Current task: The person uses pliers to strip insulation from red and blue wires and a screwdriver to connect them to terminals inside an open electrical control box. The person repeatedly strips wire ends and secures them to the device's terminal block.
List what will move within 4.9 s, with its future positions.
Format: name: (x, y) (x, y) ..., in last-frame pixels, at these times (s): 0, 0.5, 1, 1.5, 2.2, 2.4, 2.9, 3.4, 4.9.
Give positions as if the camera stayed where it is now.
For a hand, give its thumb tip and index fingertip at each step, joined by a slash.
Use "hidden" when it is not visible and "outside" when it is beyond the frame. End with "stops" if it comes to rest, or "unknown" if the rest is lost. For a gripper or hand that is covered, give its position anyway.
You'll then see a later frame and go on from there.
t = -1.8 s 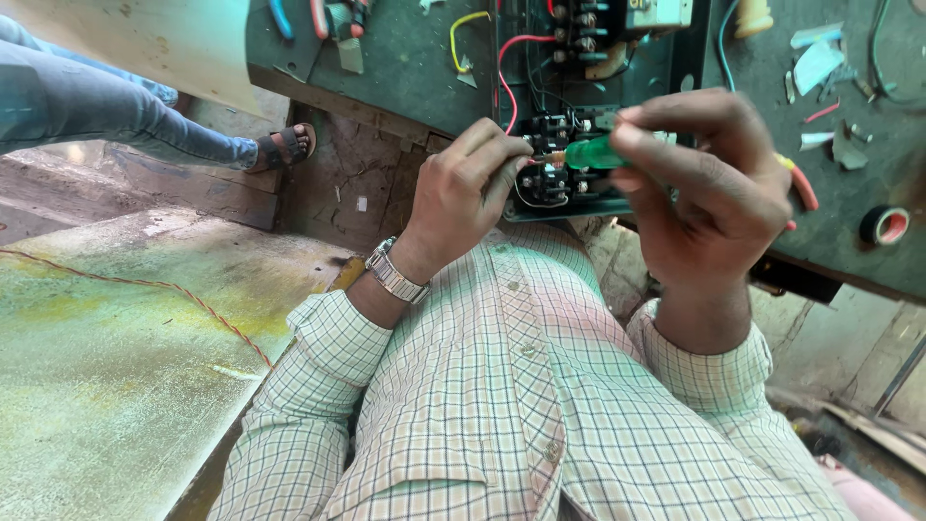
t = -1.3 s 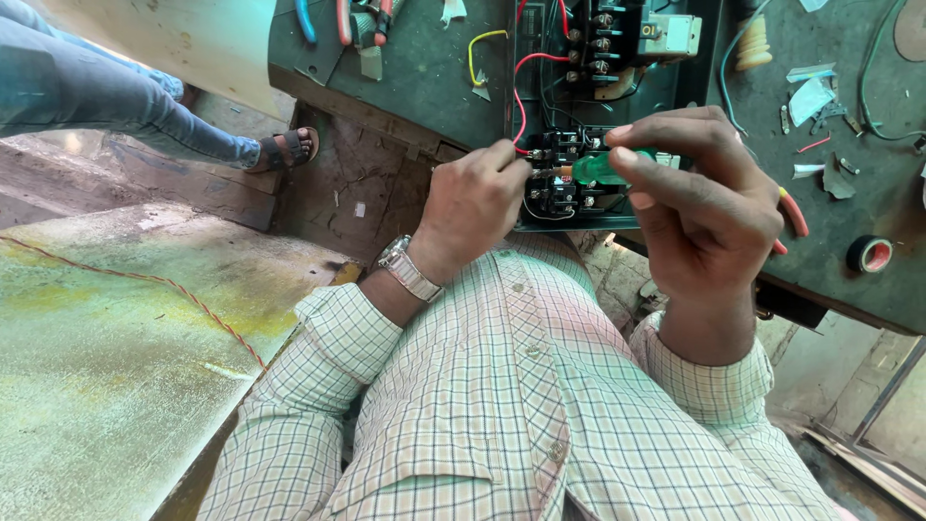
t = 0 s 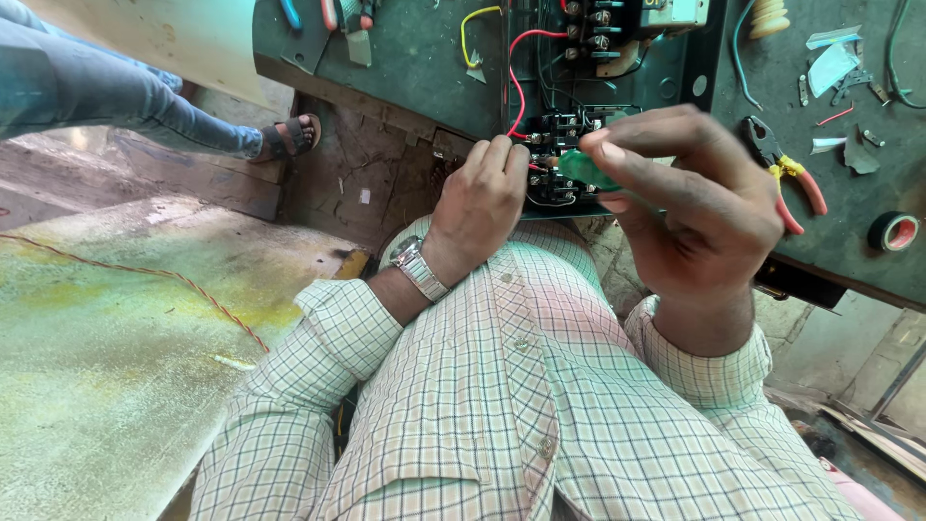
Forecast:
green-handled screwdriver: (579, 166) (592, 176) (595, 166) (592, 174) (625, 209) (617, 210) (609, 179) (612, 179) (598, 169)
left hand: (514, 175)/(520, 162) (525, 179)/(533, 155) (507, 172)/(508, 171) (515, 169)/(514, 152) (521, 198)/(526, 172) (522, 209)/(533, 177) (506, 187)/(520, 159) (516, 174)/(512, 165) (519, 176)/(517, 157)
right hand: (586, 195)/(598, 161) (596, 221)/(626, 185) (608, 194)/(617, 168) (595, 198)/(614, 166) (581, 257)/(588, 223) (599, 254)/(599, 232) (628, 227)/(643, 197) (638, 220)/(656, 194) (616, 211)/(620, 178)

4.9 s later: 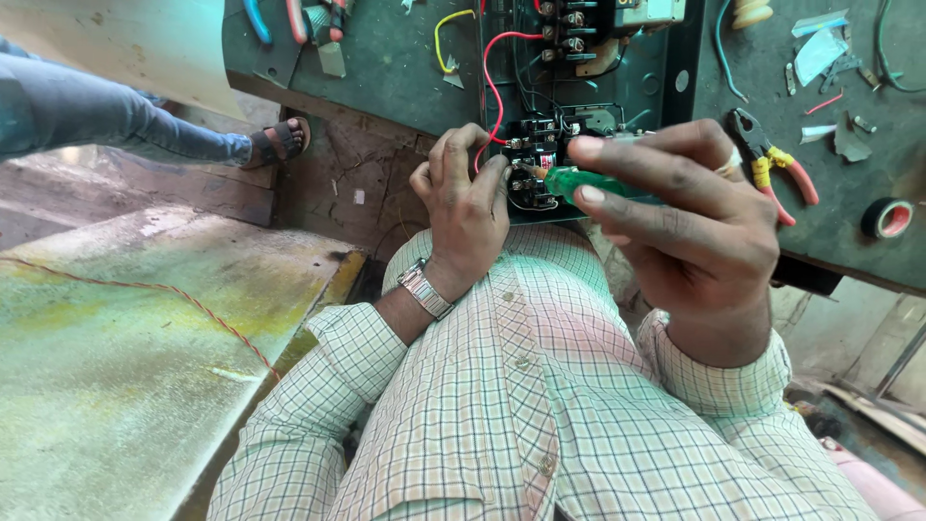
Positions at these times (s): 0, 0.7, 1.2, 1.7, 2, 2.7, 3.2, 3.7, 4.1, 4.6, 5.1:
green-handled screwdriver: (567, 182) (471, 231) (548, 208) (532, 194) (522, 185) (499, 165) (522, 177) (497, 154) (516, 191) (497, 153) hidden
red wire: (489, 80) (469, 122) (487, 97) (492, 96) (495, 84) (459, 84) (465, 79) stops
left hand: (505, 179)/(503, 160) (491, 197)/(487, 164) (482, 210)/(485, 163) (486, 214)/(496, 192) (501, 220)/(501, 159) (476, 181)/(474, 158) (478, 177)/(475, 155) (477, 179)/(483, 155) (484, 179)/(474, 160) (481, 178)/(477, 163) (479, 194)/(486, 163)
right hand: (589, 223)/(589, 192) (503, 276)/(453, 257) (542, 268)/(511, 206) (572, 252)/(565, 237) (589, 274)/(565, 276) (575, 155)/(560, 199) (502, 197)/(498, 201) (564, 140)/(536, 173) (494, 221)/(519, 223) (552, 154)/(537, 185) (464, 224)/(496, 223)

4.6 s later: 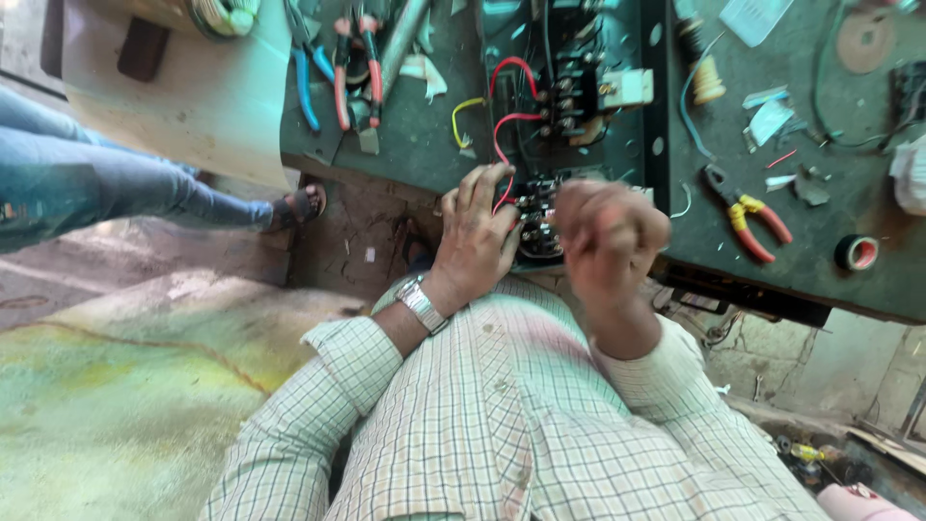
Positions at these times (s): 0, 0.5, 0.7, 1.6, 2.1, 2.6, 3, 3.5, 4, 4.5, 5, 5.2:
green-handled screwdriver: (554, 220) hidden hidden hidden hidden hidden hidden hidden hidden (685, 296) (621, 301) (624, 294)
red wire: (498, 149) (498, 148) (496, 154) (505, 155) (510, 154) (501, 160) (494, 161) (499, 161) (494, 156) (513, 171) (517, 202) (516, 198)
left hand: (516, 231)/(512, 219) (516, 246)/(521, 219) (510, 245)/(515, 223) (521, 255)/(515, 200) (522, 270)/(522, 209) (515, 257)/(510, 199) (505, 260)/(503, 232) (514, 255)/(514, 205) (511, 259)/(510, 226) (504, 212)/(502, 195) (506, 187)/(499, 176) (503, 183)/(502, 163)
right hand: (605, 220)/(586, 241) (529, 278)/(549, 274) (574, 223)/(558, 241) (545, 246)/(536, 258) (546, 311)/(545, 301) (540, 280)/(540, 293) (582, 251)/(549, 257) (537, 283)/(527, 282) (554, 252)/(537, 266) (718, 258)/(707, 275) (505, 257)/(512, 247) (510, 260)/(510, 250)

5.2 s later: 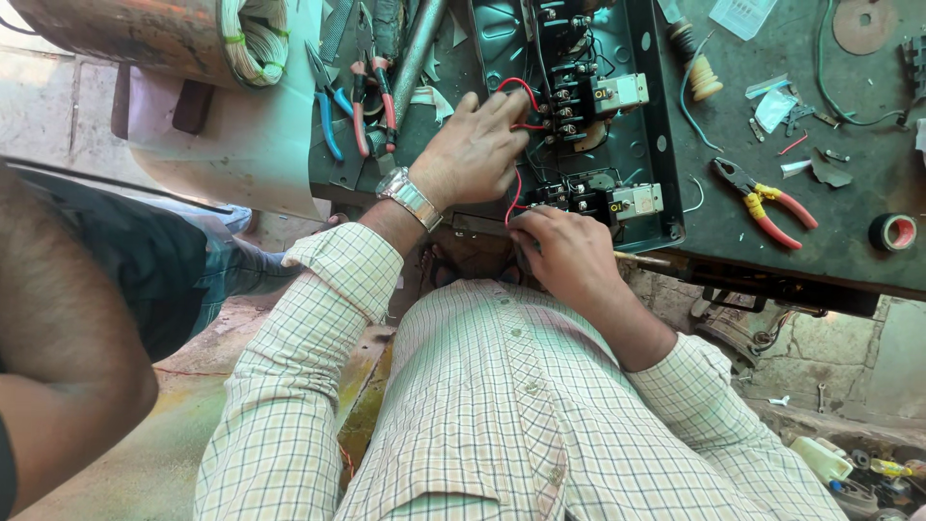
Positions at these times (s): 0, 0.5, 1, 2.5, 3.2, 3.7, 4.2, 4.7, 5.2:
green-handled screwdriver: (625, 256) (610, 263) hidden (611, 206) (597, 148) (598, 133) (599, 116) (600, 97) (590, 96)
red wire: (518, 177) (525, 157) (525, 169) (504, 130) (489, 122) (495, 153) (495, 141) (492, 129) (504, 91)
left hand: (507, 166)/(505, 149) (505, 137)/(517, 123) (514, 164)/(504, 154) (516, 240)/(509, 208) (510, 232)/(506, 212) (514, 254)/(501, 246) (504, 222)/(494, 204) (509, 226)/(501, 223) (537, 232)/(525, 238)
right hand: (514, 231)/(514, 223) (537, 229)/(524, 211) (548, 227)/(527, 209) (538, 217)/(529, 203) (517, 132)/(512, 117) (503, 136)/(502, 106) (510, 102)/(508, 92) (525, 122)/(508, 115) (535, 137)/(525, 133)

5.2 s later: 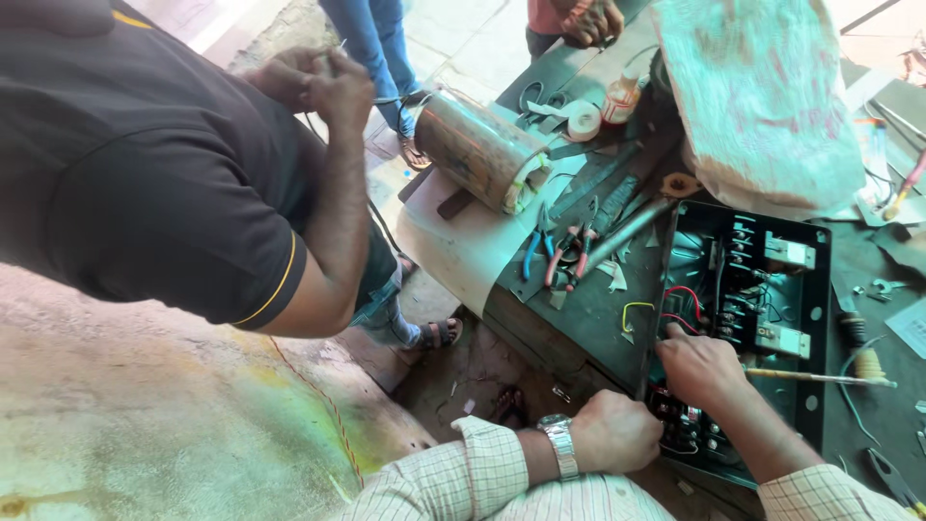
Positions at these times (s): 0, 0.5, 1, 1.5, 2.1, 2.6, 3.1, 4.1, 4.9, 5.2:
green-handled screwdriver: (774, 373) (839, 420) outside outside outside (858, 444) (850, 438) stops
red and yellow pliers: (891, 482) (891, 482) (891, 482) (891, 482) (891, 482) (891, 482) outside outside outside outside
blue wire: (848, 397) (848, 397) (848, 397) (830, 408) outside hidden hidden hidden hidden hidden
red wire: (668, 318) (648, 353) stops
left hand: (648, 445)/(632, 443) (636, 439)/(621, 437) (702, 439)/(680, 434) (820, 476)/(823, 478) outside outside/(807, 519) (778, 473)/(771, 466) (817, 510)/(827, 488) outside/(819, 503) outside/(796, 520)
right hand: (677, 364)/(668, 356) (811, 423)/(794, 392) outside outside outside (816, 471)/(806, 431) (873, 506)/(896, 476) outside outside outside

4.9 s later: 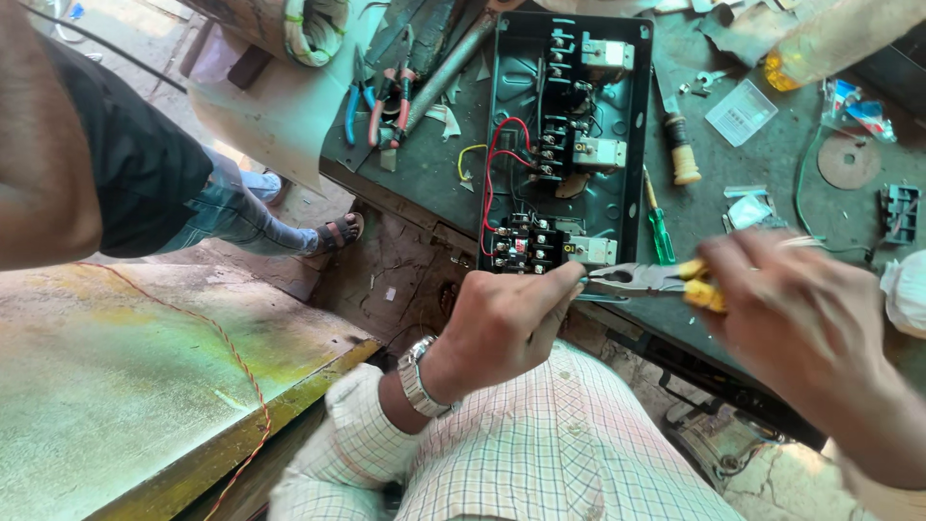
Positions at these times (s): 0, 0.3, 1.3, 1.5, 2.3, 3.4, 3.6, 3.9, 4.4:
red and yellow pliers: (686, 281) (689, 336) (696, 275) (692, 276) (687, 352) (614, 322) (622, 334) (654, 311) (736, 245)
blue wire: hidden hidden hidden hidden hidden (530, 286) (543, 304) (507, 325) (462, 344)
left hand: (575, 296)/(583, 273) (560, 316)/(571, 294) (577, 294)/(580, 272) (576, 297)/(578, 275) (567, 329)/(576, 314) (479, 207)/(487, 190) (466, 241)/(484, 222) (470, 253)/(480, 247) (457, 268)/(477, 262)
right hand: (695, 313)/(707, 273) (690, 358)/(708, 358) (737, 277)/(706, 219) (730, 283)/(701, 219) (689, 367)/(694, 355) (556, 328)/(568, 313) (572, 323)/(577, 312) (629, 304)/(644, 278) (718, 263)/(750, 230)

